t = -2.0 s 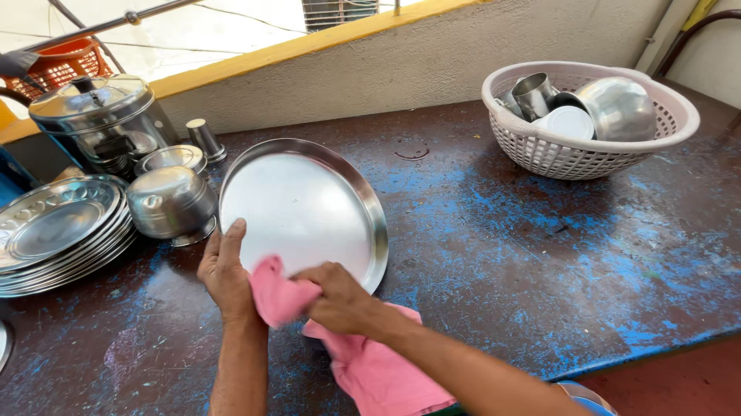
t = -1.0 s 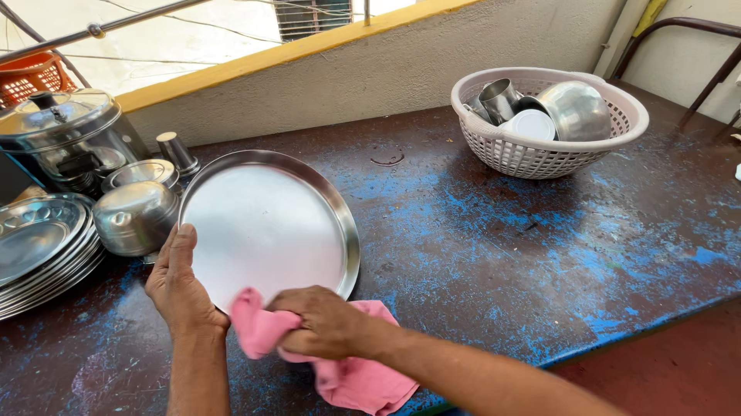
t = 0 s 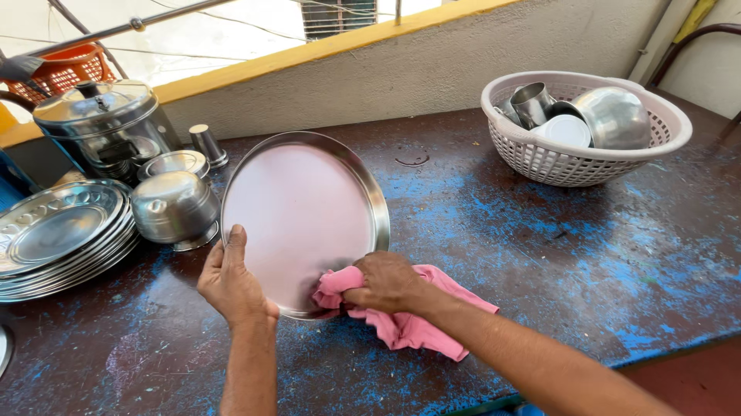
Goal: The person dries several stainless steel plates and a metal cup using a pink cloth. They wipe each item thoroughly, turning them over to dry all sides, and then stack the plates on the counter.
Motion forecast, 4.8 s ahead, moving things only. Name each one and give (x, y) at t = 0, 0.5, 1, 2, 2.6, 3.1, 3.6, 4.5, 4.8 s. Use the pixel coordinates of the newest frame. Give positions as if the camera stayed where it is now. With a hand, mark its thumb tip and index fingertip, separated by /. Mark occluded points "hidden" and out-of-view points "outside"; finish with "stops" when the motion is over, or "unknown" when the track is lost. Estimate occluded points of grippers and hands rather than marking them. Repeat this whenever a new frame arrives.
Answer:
round steel plate with raised rim: (304, 224) (296, 221) (292, 220) (302, 225) (289, 220) (282, 227) (281, 221) (289, 230) (303, 217)
pink cloth: (411, 310) (426, 283) (420, 279) (402, 288) (333, 336) (350, 319) (380, 297) (410, 287) (344, 321)
left hand: (238, 228)/(238, 228) (238, 225)/(233, 222) (236, 220)/(230, 214) (243, 219)/(230, 216) (238, 230)/(246, 227) (212, 234)/(224, 233) (217, 231)/(214, 220) (231, 230)/(211, 219) (257, 227)/(270, 215)
right hand: (347, 296)/(346, 289) (347, 289)/(343, 284) (339, 298)/(336, 294) (325, 323)/(319, 306) (303, 301)/(294, 301) (295, 296)/(278, 297) (321, 307)/(328, 305) (339, 309)/(336, 307) (277, 275)/(278, 258)

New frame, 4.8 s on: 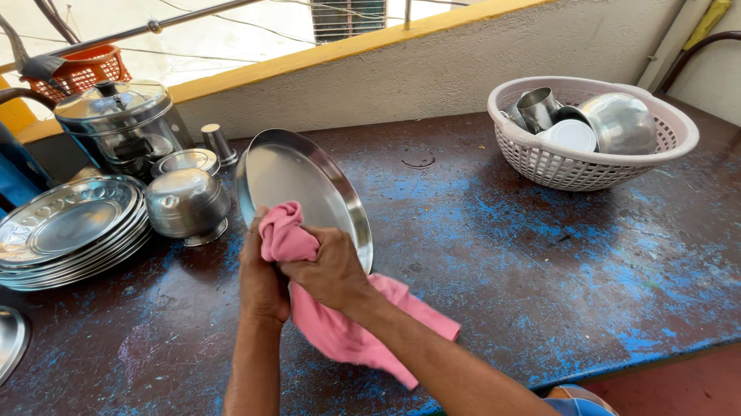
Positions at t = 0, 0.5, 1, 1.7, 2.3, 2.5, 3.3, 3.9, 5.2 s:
round steel plate with raised rim: (306, 211) (294, 230) (309, 232) (324, 246) (332, 245) (331, 245) (337, 252) (368, 226) (325, 240)
pink cloth: (345, 314) (402, 310) (377, 268) (382, 279) (366, 238) (396, 234) (394, 294) (430, 173) (412, 169)
left hand: (260, 220)/(274, 209) (236, 224)/(212, 213) (263, 246)/(231, 200) (272, 243)/(243, 202) (287, 252)/(259, 201) (283, 254)/(253, 208) (271, 242)/(250, 215) (340, 225)/(298, 198) (341, 195)/(307, 185)
right hand: (279, 268)/(281, 251) (370, 267)/(353, 257) (279, 283)/(264, 259) (304, 292)/(293, 282) (299, 214)/(289, 206) (347, 211)/(351, 218) (303, 308)/(303, 263) (404, 191)/(383, 155) (314, 144)/(305, 122)

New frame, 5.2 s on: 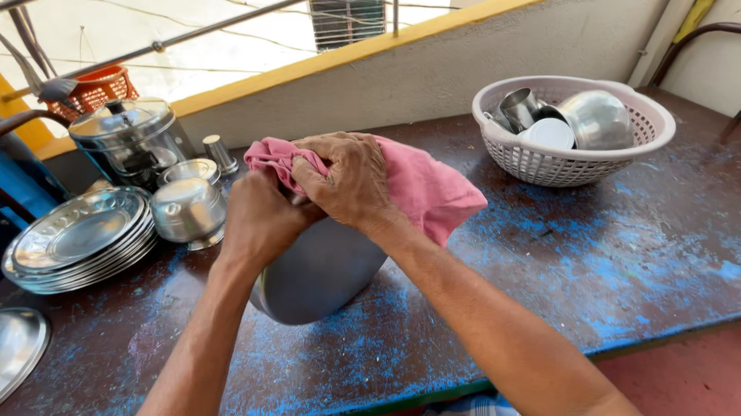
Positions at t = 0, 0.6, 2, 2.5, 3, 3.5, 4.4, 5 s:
round steel plate with raised rim: (320, 245) (329, 254) (327, 223) (334, 222) (317, 229) (321, 227) (309, 214) (306, 219)
pink cloth: (394, 183) (416, 196) (390, 205) (401, 196) (387, 201) (388, 190) (376, 211) (383, 214)
left hand: (333, 206)/(304, 198) (344, 215)/(316, 209) (324, 207)/(311, 198) (330, 205)/(323, 191) (297, 229)/(290, 216) (305, 239)/(302, 227) (297, 219)/(280, 201) (311, 205)/(300, 190)
right hand: (308, 164)/(301, 146) (340, 173)/(326, 173) (358, 131)/(349, 147) (342, 122)/(347, 126) (360, 128)/(352, 132) (348, 128)/(341, 140) (366, 137)/(363, 153) (372, 144)/(361, 162)

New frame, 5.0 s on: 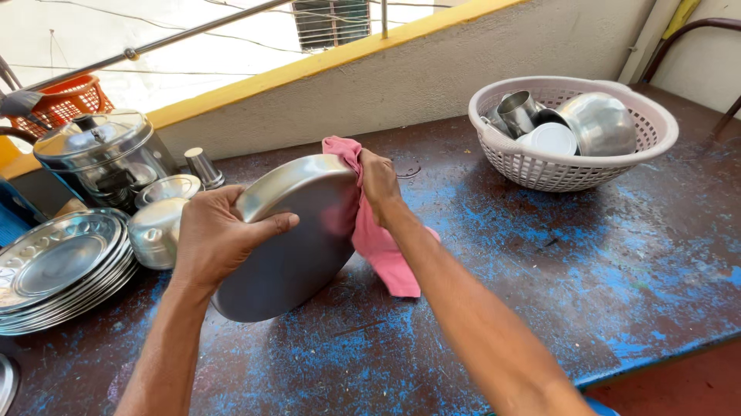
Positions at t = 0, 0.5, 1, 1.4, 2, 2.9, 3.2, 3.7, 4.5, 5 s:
round steel plate with raised rim: (286, 237) (281, 231) (286, 230) (285, 247) (293, 229) (277, 258) (288, 237) (294, 235) (283, 251) (279, 255)
pink cloth: (373, 222) (360, 205) (387, 194) (331, 179) (398, 186) (359, 197) (370, 219) (403, 194) (358, 191) (353, 193)
left hand: (290, 221)/(277, 203) (283, 222)/(273, 201) (280, 226)/(270, 209) (276, 217)/(264, 211) (280, 227)/(272, 210) (278, 225)/(252, 217) (285, 219)/(275, 206) (290, 227)/(281, 210) (292, 224)/(288, 213) (283, 219)/(278, 208)
right hand: (359, 144)/(347, 164) (350, 134)/(339, 150) (350, 130)/(346, 151) (246, 192)/(257, 189) (337, 118)/(318, 129) (255, 162)/(266, 167) (353, 135)/(334, 139) (350, 137)/(337, 148) (278, 191)/(270, 174) (257, 222)/(242, 190)

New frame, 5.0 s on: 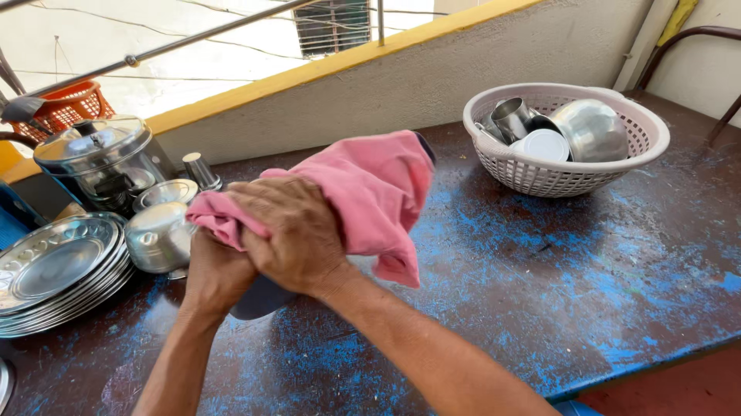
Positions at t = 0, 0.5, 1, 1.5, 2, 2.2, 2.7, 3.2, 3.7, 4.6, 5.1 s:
round steel plate with raised rim: (272, 260) (276, 253) (279, 250) (291, 266) (274, 254) (278, 264) (272, 269) (276, 264) (292, 240) (266, 263) (278, 257)
pink cloth: (345, 199) (336, 184) (341, 194) (363, 194) (347, 224) (336, 186) (339, 198) (344, 203) (352, 186) (326, 182) (341, 198)
left hand: (276, 225)/(271, 214) (280, 228)/(270, 223) (273, 241)/(264, 230) (277, 256)/(253, 238) (270, 238)/(262, 220) (278, 230)/(269, 197) (282, 241)/(276, 221) (275, 234)/(272, 224) (275, 251)/(263, 229) (268, 224)/(273, 206) (277, 252)/(280, 239)
right hand: (249, 227)/(235, 196) (255, 212)/(234, 189) (257, 205)/(242, 186) (258, 165)/(263, 167) (326, 149)/(308, 154) (235, 203)/(225, 193) (238, 208)/(237, 196) (254, 202)/(257, 193) (309, 135)/(304, 137) (224, 211)/(216, 194) (291, 189)/(289, 191)

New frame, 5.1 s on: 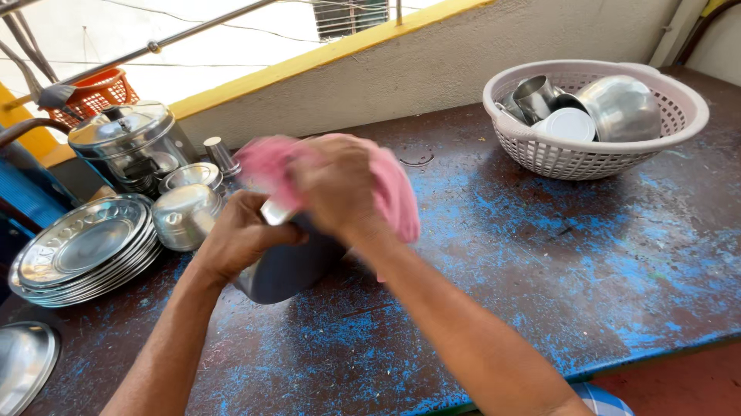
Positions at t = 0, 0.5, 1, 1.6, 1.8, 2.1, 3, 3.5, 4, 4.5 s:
round steel plate with raised rim: (292, 237) (309, 231) (283, 238) (300, 237) (291, 234) (274, 234) (284, 233) (281, 229) (281, 230) (285, 222)
pink cloth: (353, 179) (366, 175) (363, 214) (355, 182) (384, 224) (328, 251) (274, 209) (322, 262) (385, 263) (358, 220)
left hand: (290, 231)/(293, 219) (291, 242)/(286, 227) (259, 239)/(259, 202) (275, 242)/(275, 202) (263, 243)/(268, 206) (243, 257)/(246, 226) (253, 275)/(245, 247) (248, 267)/(244, 242) (249, 263)/(243, 236) (268, 253)/(262, 242)
right hand: (304, 169)/(302, 172) (322, 120)/(318, 128) (350, 141)/(340, 152) (341, 141)/(330, 143) (364, 191)/(367, 181) (287, 275)/(282, 238) (240, 248)/(224, 229) (286, 280)/(276, 246) (343, 242)/(345, 219) (361, 219)/(363, 196)

